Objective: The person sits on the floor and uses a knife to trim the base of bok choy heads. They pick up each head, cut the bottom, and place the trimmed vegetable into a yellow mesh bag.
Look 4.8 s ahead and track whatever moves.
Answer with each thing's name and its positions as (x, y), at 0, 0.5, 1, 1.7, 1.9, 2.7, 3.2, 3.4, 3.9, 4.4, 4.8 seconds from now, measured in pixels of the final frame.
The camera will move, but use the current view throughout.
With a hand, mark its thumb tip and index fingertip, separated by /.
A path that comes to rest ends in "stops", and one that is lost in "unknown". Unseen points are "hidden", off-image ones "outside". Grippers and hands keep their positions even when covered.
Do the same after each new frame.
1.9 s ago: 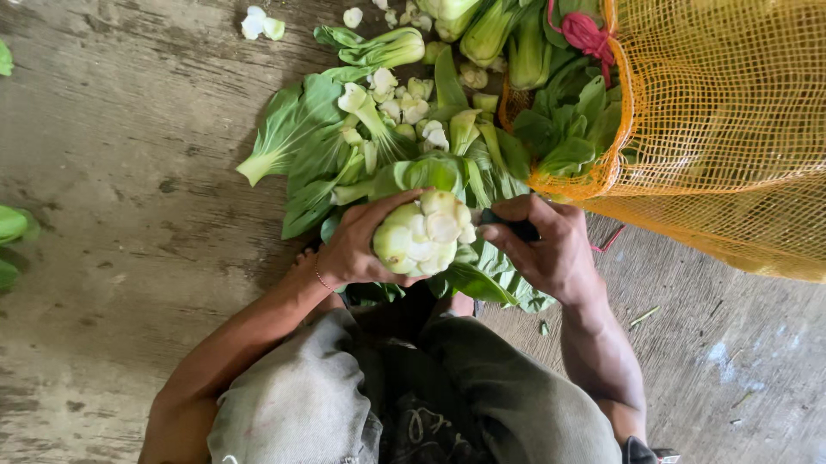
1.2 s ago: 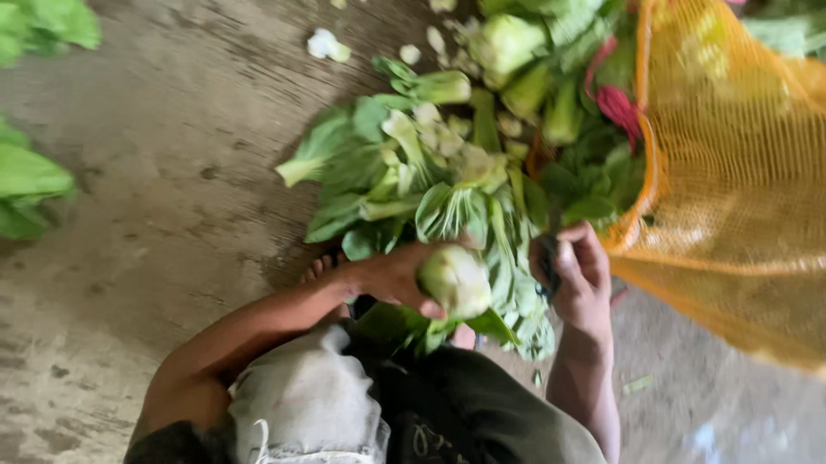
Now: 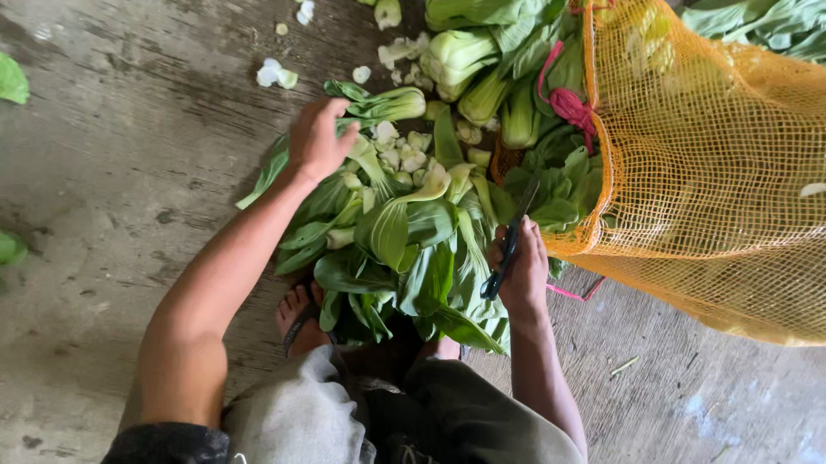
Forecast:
blue-handled knife: (512, 237) (494, 235) (502, 248) (445, 267) (439, 269) (437, 284) (460, 267) (482, 252) (492, 237) (512, 211) (519, 238)
small bok choy head: (390, 106) (401, 105) (419, 129) (434, 234) (434, 237) (426, 254) (413, 271) (410, 273) (139, 187) hidden hidden
left hand: (363, 121)/(351, 98) (398, 115)/(404, 96) (417, 150)/(421, 113) (432, 247)/(426, 212) (432, 251)/(425, 217) (428, 272)/(417, 239) (418, 267)/(405, 247) (411, 267)/(401, 248) (99, 148)/(128, 146) (254, 186)/(236, 166) (437, 161)/(424, 146)
right hand: (529, 223)/(518, 228) (482, 244)/(493, 229) (489, 248)/(495, 237) (450, 280)/(466, 254) (444, 283)/(460, 255) (442, 294)/(458, 267) (464, 274)/(474, 264) (495, 260)/(494, 256) (504, 236)/(477, 245) (501, 220)/(512, 211) (500, 237)/(505, 225)

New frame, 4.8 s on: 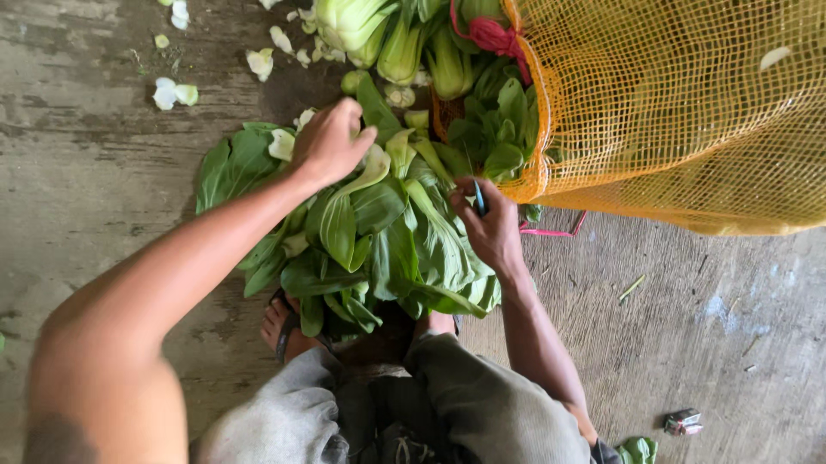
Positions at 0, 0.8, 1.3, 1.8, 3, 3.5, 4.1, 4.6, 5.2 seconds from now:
blue-handled knife: (476, 191) (509, 196) (461, 196) (449, 189) (390, 260) (393, 259) (457, 191) (440, 186) (447, 208)
bok choy head: (403, 49) (418, 76) (368, 195) (391, 219) (373, 232) (369, 246) (332, 211) (239, 255) hidden
left hand: (371, 132)/(355, 119) (428, 114)/(393, 54) (412, 236)/(358, 166) (411, 253)/(391, 177) (394, 261)/(377, 202) (395, 278)/(374, 222) (346, 210)/(353, 182) (184, 230)/(201, 221) (178, 176)/(162, 154)
right hand: (455, 195)/(458, 180) (481, 201)/(481, 187) (442, 207)/(416, 194) (445, 210)/(422, 203) (391, 274)/(414, 239) (394, 271)/(413, 237) (470, 192)/(436, 208) (446, 168)/(417, 185) (427, 219)/(429, 213)

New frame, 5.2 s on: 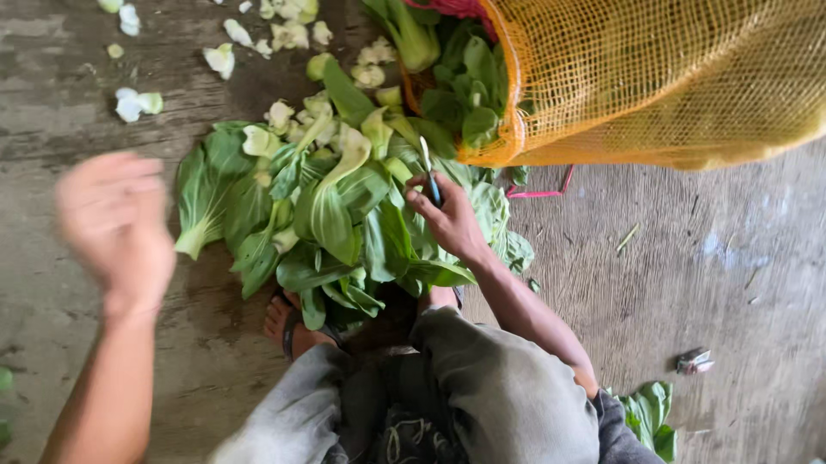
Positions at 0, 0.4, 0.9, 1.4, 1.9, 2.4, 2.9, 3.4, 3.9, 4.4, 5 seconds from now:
blue-handled knife: (430, 178) (534, 176) (552, 196) (558, 196) (568, 196) (515, 181) (476, 179) (455, 201) (406, 216) (366, 231) (358, 238)
yellow mesh bag: (652, 80) (659, 90) (666, 90) (669, 78) (658, 80) (551, 70) stops
bok choy head: hidden hidden hidden hidden hidden (321, 187) (317, 163) (277, 151) (301, 188) (333, 199) (335, 215)
small bok choy head: hidden hidden hidden hidden hidden (342, 242) (315, 308) stops
left hand: (146, 177)/(125, 157) (439, 158)/(477, 147) (441, 114)/(502, 99) (506, 91)/(518, 77) (458, 124)/(450, 119) (334, 258)/(296, 203) (335, 176)/(297, 135) (291, 178)/(268, 140) (256, 198)/(310, 145) (364, 224)/(318, 159) (361, 224)/(320, 181)
right hand: (411, 192)/(413, 187) (505, 174)/(513, 157) (528, 189)/(533, 177) (535, 192)/(538, 180) (536, 194)/(537, 183) (482, 184)/(482, 171) (447, 187)/(444, 173) (430, 196)/(418, 190) (396, 236)/(405, 189) (380, 243)/(392, 203) (371, 254)/(385, 213)

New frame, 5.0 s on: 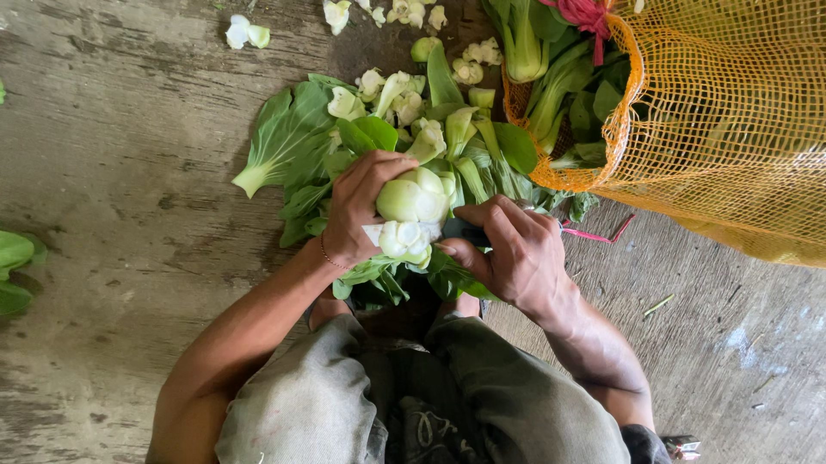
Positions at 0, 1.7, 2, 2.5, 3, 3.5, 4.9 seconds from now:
blue-handled knife: (432, 231) (486, 174) (523, 165) (486, 199) (436, 238) (434, 249) (477, 203)
bok choy head: (406, 194) (406, 194) (406, 194) (411, 166) (425, 210) (419, 226) hidden
left hand: (433, 217)/(412, 163) outside (326, 181)/(307, 157) (428, 198)/(417, 143) (432, 244)/(433, 188) (428, 255)/(432, 203) outside
right hand: (441, 250)/(465, 214) (464, 191)/(471, 178) (498, 184)/(498, 168) (486, 214)/(491, 190) (444, 250)/(463, 216) (441, 263)/(456, 224) (494, 180)/(455, 201)

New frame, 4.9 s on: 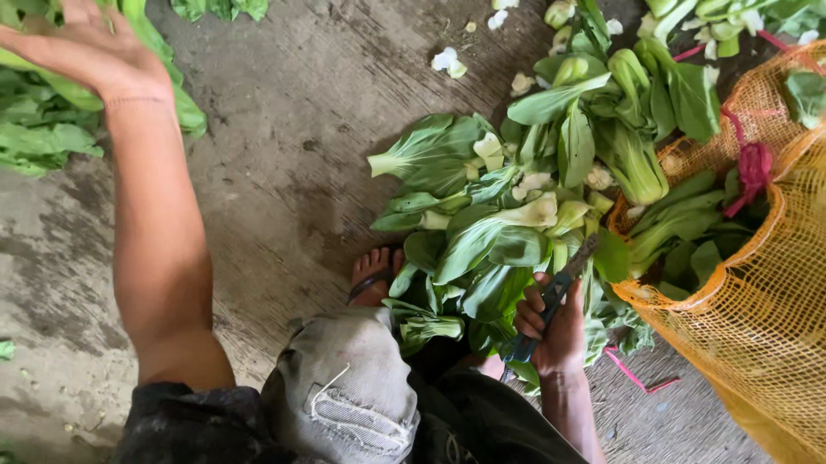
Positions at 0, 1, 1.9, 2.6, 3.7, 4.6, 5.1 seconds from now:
blue-handled knife: (558, 291) (594, 308) (561, 308) (547, 292) (553, 297) (551, 282) (660, 318)
yellow mesh bag: (761, 277) (761, 277) (761, 277) (761, 277) (761, 277) (761, 277) outside
small bok choy head: (429, 329) (457, 345) (518, 261) (506, 263) (500, 292) (47, 65) hidden
left hand: outside (435, 338)/(455, 331) (513, 286)/(509, 247) (514, 294)/(519, 250) (505, 313)/(523, 260) (13, 7)/outside (490, 200)/(495, 192)
right hand: (582, 280)/(539, 278) (616, 313)/(572, 295) (530, 302)/(566, 278) (547, 301)/(559, 278) (563, 312)/(550, 297) (568, 272)/(529, 272) (646, 299)/(656, 292)

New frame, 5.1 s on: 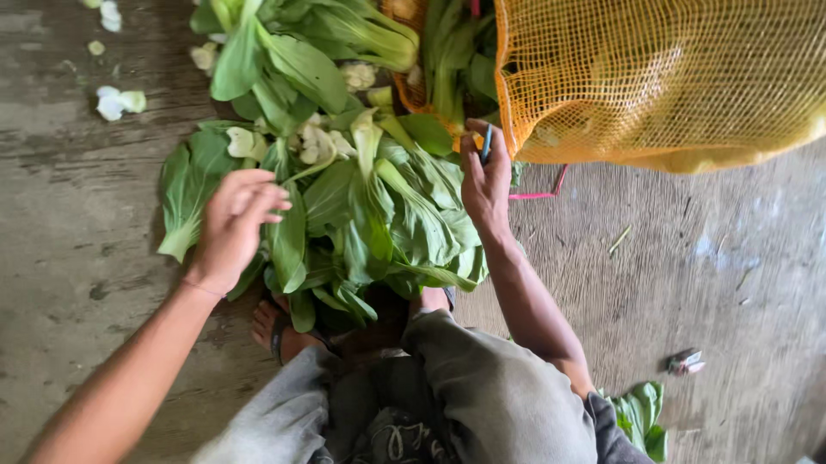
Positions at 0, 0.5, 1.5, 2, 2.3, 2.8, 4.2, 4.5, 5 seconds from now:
blue-handled knife: (487, 144) (491, 185) (387, 214) (368, 233) (320, 230) (388, 153) (385, 204) (361, 228) (349, 252)
yellow mesh bag: (652, 84) (652, 59) (550, 64) stops
large bok choy head: hidden hidden (314, 165) (304, 192) (340, 241) (341, 208) (317, 208) (322, 207) (328, 226)
left hand: (268, 189)/(271, 175) (454, 131)/(464, 129) (345, 215)/(302, 131) (333, 230)/(278, 163) (356, 265)/(332, 206) (368, 226)/(305, 168) (332, 245)/(346, 189) (344, 263)/(347, 190) (351, 277)/(353, 219)
right hand: (465, 141)/(468, 126) (471, 181)/(474, 169) (397, 228)/(406, 191) (333, 258)/(346, 203) (336, 262)/(319, 214) (361, 174)/(364, 174) (394, 211)/(395, 200) (370, 234)/(387, 212) (357, 262)/(378, 222)

